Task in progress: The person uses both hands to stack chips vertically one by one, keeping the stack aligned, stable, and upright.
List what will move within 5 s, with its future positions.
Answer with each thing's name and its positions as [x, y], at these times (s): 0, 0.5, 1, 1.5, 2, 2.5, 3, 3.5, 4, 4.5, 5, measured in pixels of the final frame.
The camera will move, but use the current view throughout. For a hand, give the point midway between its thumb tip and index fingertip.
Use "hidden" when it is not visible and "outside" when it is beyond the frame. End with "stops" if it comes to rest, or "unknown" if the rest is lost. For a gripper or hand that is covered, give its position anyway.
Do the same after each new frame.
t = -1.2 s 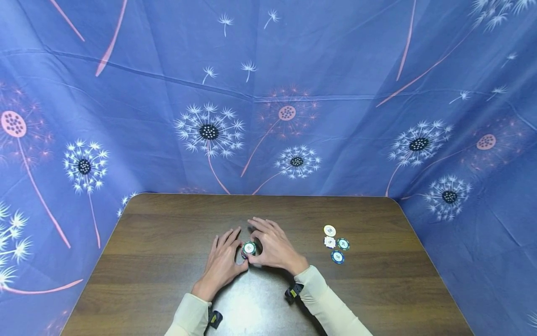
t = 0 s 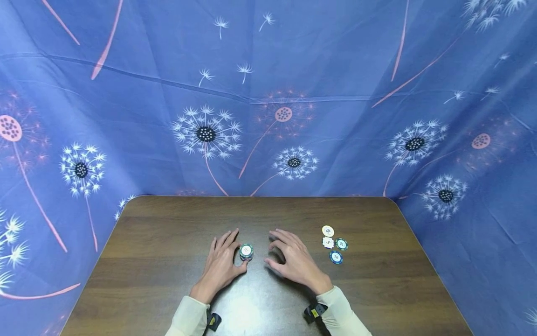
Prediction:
blue poker chip: [336, 258] [336, 258] [336, 258] [336, 258] [336, 258] [336, 256] [336, 256] [337, 258] [340, 264] [342, 277] [332, 283]
right hand: [273, 259] [297, 267] [322, 275] [349, 267] [348, 261] [346, 260] [345, 261] [345, 263] [348, 270] [350, 284] [339, 290]

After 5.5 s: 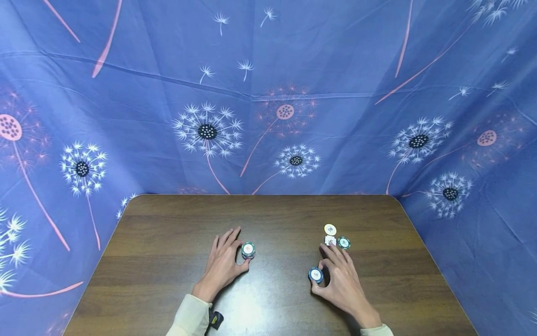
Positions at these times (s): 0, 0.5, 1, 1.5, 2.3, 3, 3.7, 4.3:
blue poker chip: [315, 274] [286, 261] [263, 253] [251, 248] stops
right hand: [324, 280] [293, 266] [269, 258] [258, 253] [254, 251] [274, 256] [312, 272] [337, 272]

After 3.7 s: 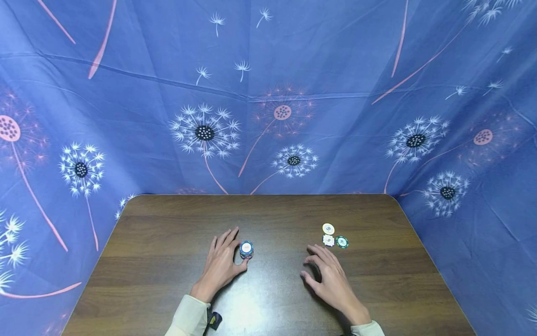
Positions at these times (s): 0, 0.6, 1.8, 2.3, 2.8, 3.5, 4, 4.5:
green poker chip: [342, 242] [342, 242] [343, 243] [343, 242] [343, 242] [343, 243] [347, 249] [348, 263]
right hand: [309, 271] [335, 271] [350, 244] [351, 246] [351, 245] [351, 247] [356, 255] [357, 268]

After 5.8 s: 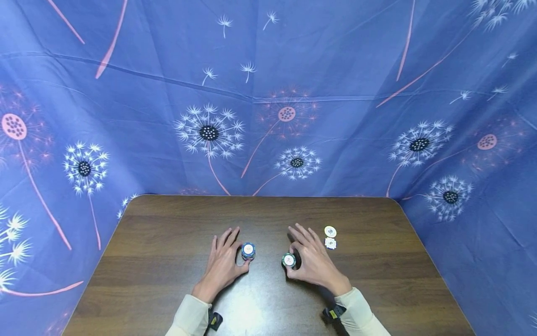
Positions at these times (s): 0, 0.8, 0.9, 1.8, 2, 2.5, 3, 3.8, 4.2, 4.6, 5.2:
green poker chip: [289, 260] [252, 248] [252, 248] stops
right hand: [296, 265] [259, 253] [258, 253] [257, 251] [267, 252] [295, 265] [320, 272] [342, 255] [340, 248] stops

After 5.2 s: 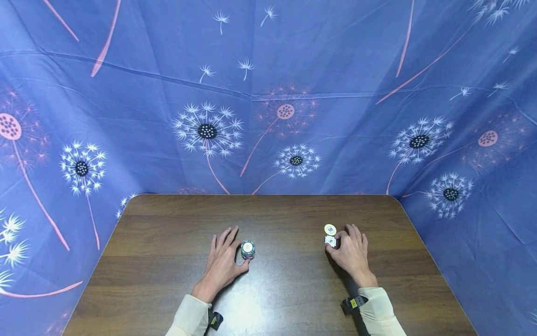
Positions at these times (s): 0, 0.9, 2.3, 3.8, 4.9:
white poker chip: [331, 241] [333, 248] [326, 271] [257, 248] [248, 245]
right hand: [339, 245] [341, 254] [334, 276] [263, 253] [256, 247]

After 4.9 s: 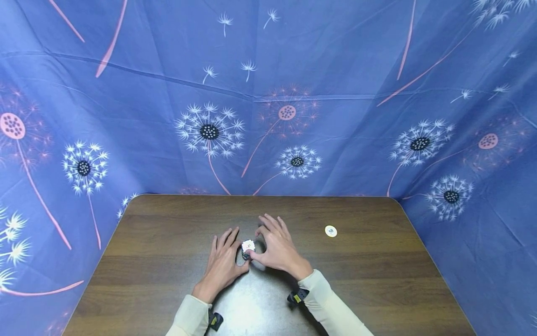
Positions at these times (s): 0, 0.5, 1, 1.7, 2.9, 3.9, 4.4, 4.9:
right hand: [257, 248] [283, 259] [304, 272] [328, 280] [340, 235] [340, 234] [338, 240] [339, 247]

